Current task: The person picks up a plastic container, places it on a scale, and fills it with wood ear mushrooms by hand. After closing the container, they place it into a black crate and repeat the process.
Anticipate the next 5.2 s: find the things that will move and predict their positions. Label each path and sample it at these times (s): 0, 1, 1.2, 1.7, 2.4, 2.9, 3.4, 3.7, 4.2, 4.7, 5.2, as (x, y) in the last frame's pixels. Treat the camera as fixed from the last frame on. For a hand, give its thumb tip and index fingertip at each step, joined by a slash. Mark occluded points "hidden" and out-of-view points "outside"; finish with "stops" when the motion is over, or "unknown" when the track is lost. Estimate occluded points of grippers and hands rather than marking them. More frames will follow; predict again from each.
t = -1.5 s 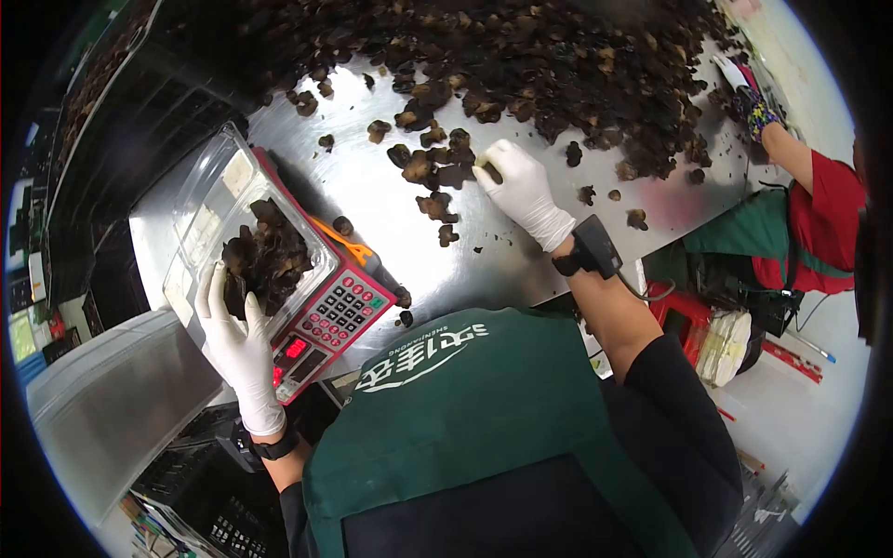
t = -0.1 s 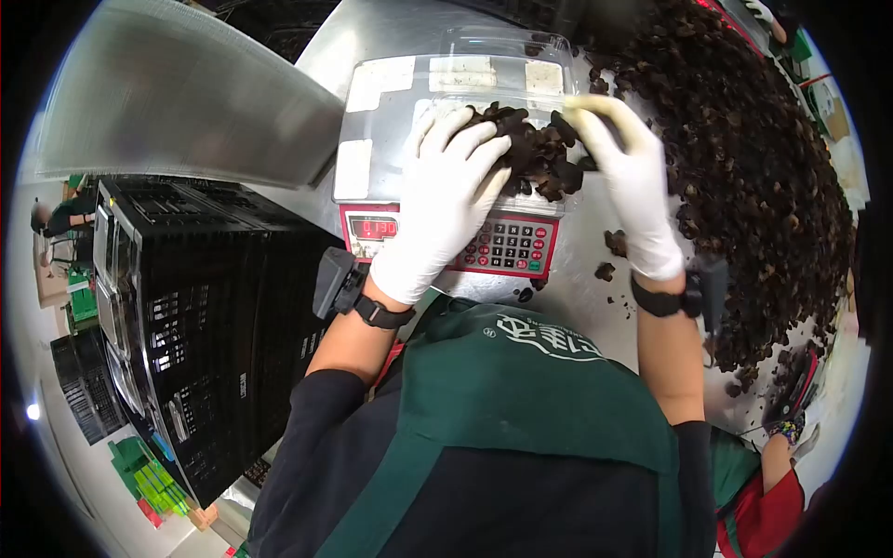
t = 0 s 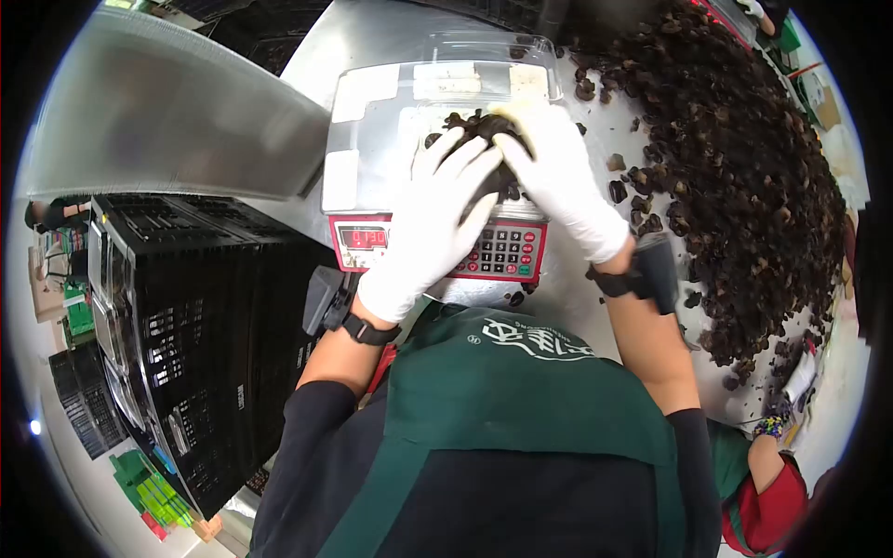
clear plastic clamshell container: (488, 139) (484, 136) (487, 135) (497, 148) (487, 127) (483, 121) (503, 153) (350, 162) (107, 445) hidden hidden
left hand: (484, 197)/(492, 153) (409, 32)/(387, 21) (423, 36)/(410, 5) (411, 197)/(439, 161) (424, 191)/(450, 165) (414, 169)/(385, 117) (407, 234)/(404, 170) (239, 356)/(208, 272) (124, 468)/(124, 479) unknown
right hand: (507, 134)/(505, 109) (491, 191)/(481, 166) (513, 183)/(515, 170) (613, 201)/(610, 185) (504, 242)/(500, 191) (557, 168)/(556, 132) (568, 207)/(569, 155) (411, 273)/(439, 135) (424, 264)/(400, 191) (576, 261)/(550, 232) (650, 291)/(645, 273)

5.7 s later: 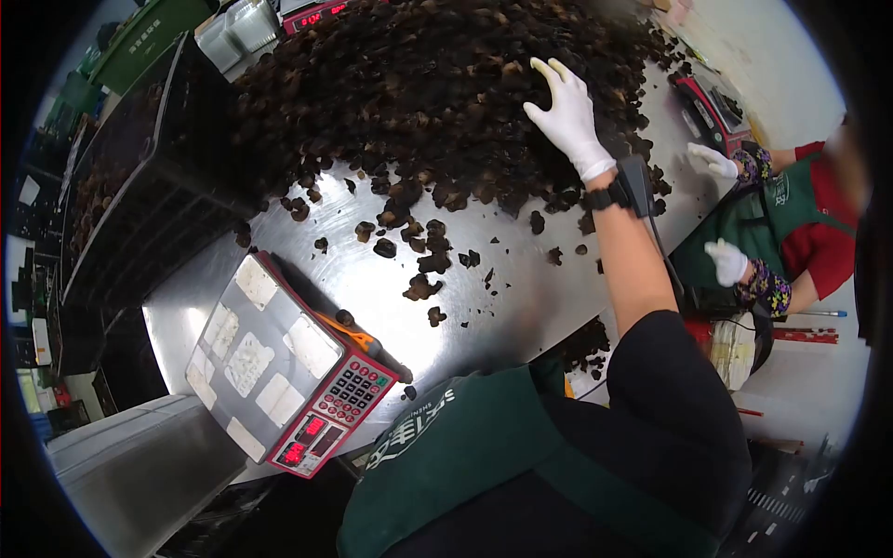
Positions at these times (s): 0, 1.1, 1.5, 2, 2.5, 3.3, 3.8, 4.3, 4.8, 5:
handful of wood ear mushrooms: hidden hidden hidden (409, 223) (433, 176) (277, 345) (296, 357) stops
right hand: (529, 104)/(536, 60) (460, 231)/(439, 193) (447, 245)/(436, 194) (387, 236)/(371, 211) (406, 162)/(386, 155) (223, 349)/(228, 350) (374, 208)/(359, 201) (467, 254)/(469, 212) (466, 223)/(463, 219) (506, 229)/(506, 225)

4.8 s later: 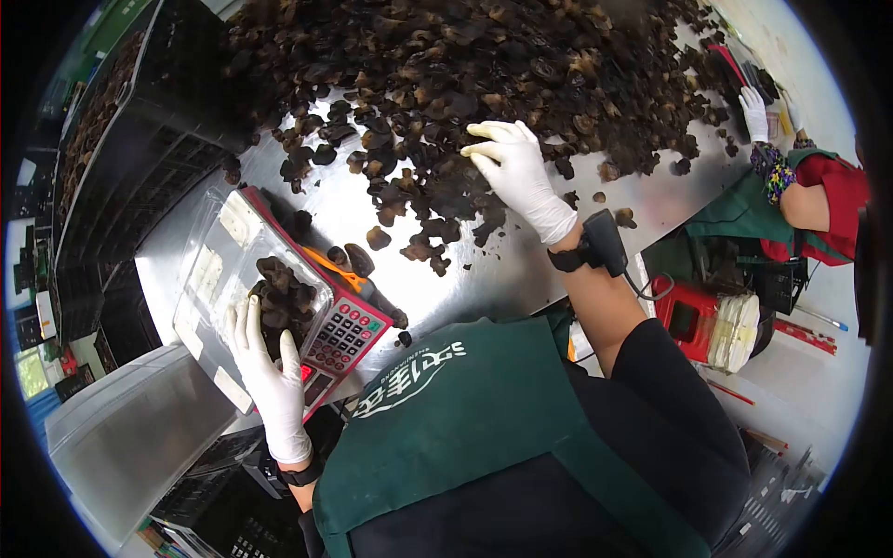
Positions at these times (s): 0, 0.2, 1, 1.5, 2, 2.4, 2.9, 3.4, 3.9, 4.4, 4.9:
handful of wood ear mushrooms: hidden hidden hidden hidden (467, 175) (457, 120) (248, 326) (276, 294) stops
left hand: (282, 335)/(253, 298) (282, 335)/(254, 300) (280, 336)/(254, 301) (283, 331)/(254, 297) (279, 335)/(253, 301) (265, 341)/(235, 309) (276, 346)/(208, 328) (276, 339)/(242, 311) stops
right hand: (475, 155)/(472, 151) (520, 165)/(520, 161) (447, 144)/(431, 126) (619, 237)/(617, 197) (475, 172)/(471, 159) (446, 90)/(423, 94) (238, 358)/(216, 318) (460, 174)/(449, 159) (487, 162)/(475, 159) (466, 176)/(452, 156) (563, 201)/(565, 160)

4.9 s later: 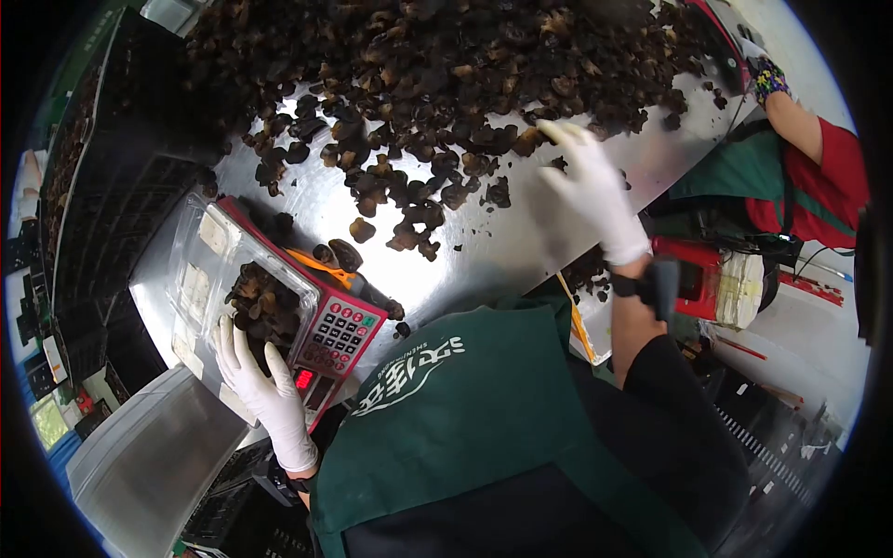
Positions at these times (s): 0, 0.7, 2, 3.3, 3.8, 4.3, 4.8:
left hand: (266, 346)/(235, 323) (266, 348)/(232, 320) (228, 438)/(190, 437) (174, 337)/(155, 321) (235, 293)/(226, 273) (237, 308)/(226, 291) (274, 320)/(264, 305)
right hand: (550, 167)/(547, 124) (393, 98)/(381, 62) (238, 345)/(230, 343) (311, 121)/(310, 134) (313, 173)/(309, 166) (325, 270)/(309, 239) (408, 171)/(401, 167)

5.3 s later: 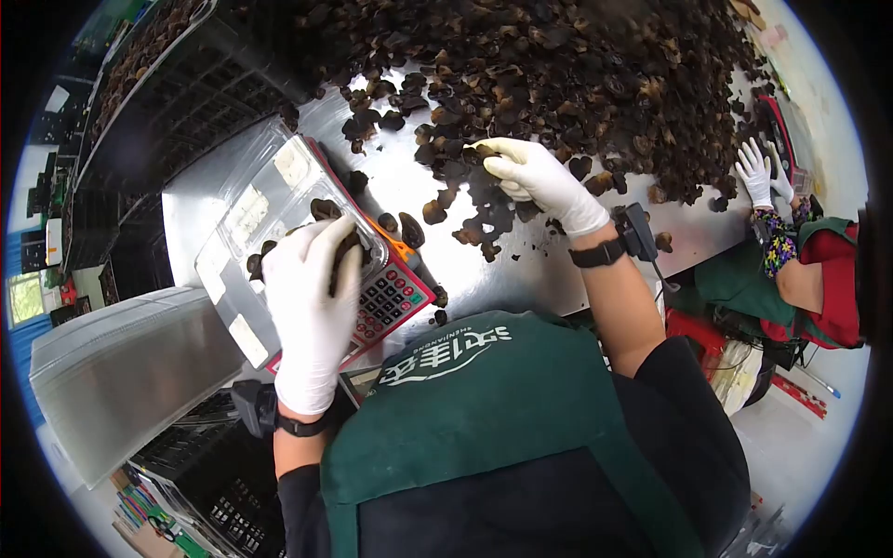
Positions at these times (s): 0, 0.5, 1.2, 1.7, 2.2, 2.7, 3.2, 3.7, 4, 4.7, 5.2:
clear plastic clamshell container: (296, 234) (296, 234) (296, 234) (308, 237) (284, 244) (281, 271) (293, 257) (308, 260) (308, 251) (306, 269) (293, 277)
left hand: (357, 254)/(351, 221) (302, 255)/(289, 210) (183, 278)/(165, 250) (224, 225)/(199, 214) (194, 247)/(177, 220) (249, 339)/(241, 312) (284, 326)/(247, 299) (306, 332)/(273, 306) (311, 324)/(280, 304) (317, 325)/(281, 295) (279, 372)/(267, 344)
right hand: (484, 165)/(469, 158) (519, 174)/(500, 152) (681, 245)/(672, 230) (451, 183)/(436, 167) (384, 178)/(367, 153) (376, 190)/(362, 165) (364, 227)/(344, 202) (374, 226)/(355, 203) (375, 210)/(362, 196) (390, 277)/(393, 277) (386, 252)/(390, 255)

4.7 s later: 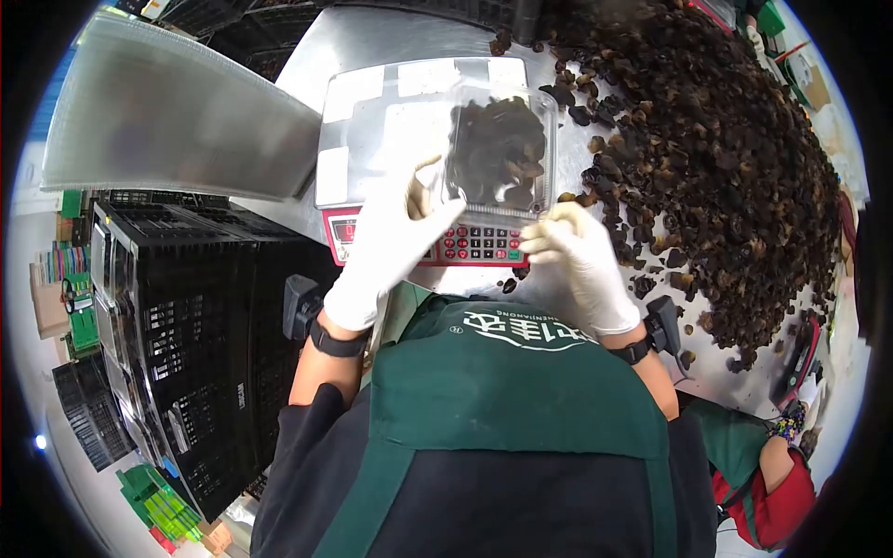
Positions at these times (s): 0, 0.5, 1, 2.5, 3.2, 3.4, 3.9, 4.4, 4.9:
clear plastic clamshell container: (498, 156) (485, 152) (485, 152) (271, 285) (98, 318) (96, 345) hidden hidden hidden
clear plastic clamshell container: hidden hidden hidden hidden hidden hidden hidden (427, 93) (467, 162)
left hand: (454, 207)/(436, 158) (370, 220)/(375, 189) (357, 245)/(364, 219) (266, 320)/(229, 256) (119, 340)/(98, 321) (47, 271)/(26, 244) unknown
right hand: (545, 220)/(539, 222) (554, 200)/(551, 205) (550, 194)/(548, 166) (442, 283)/(424, 229) (438, 281)/(422, 256) (506, 286)/(496, 268) (633, 317)/(633, 301) (603, 195)/(607, 146) (626, 150)/(630, 152)

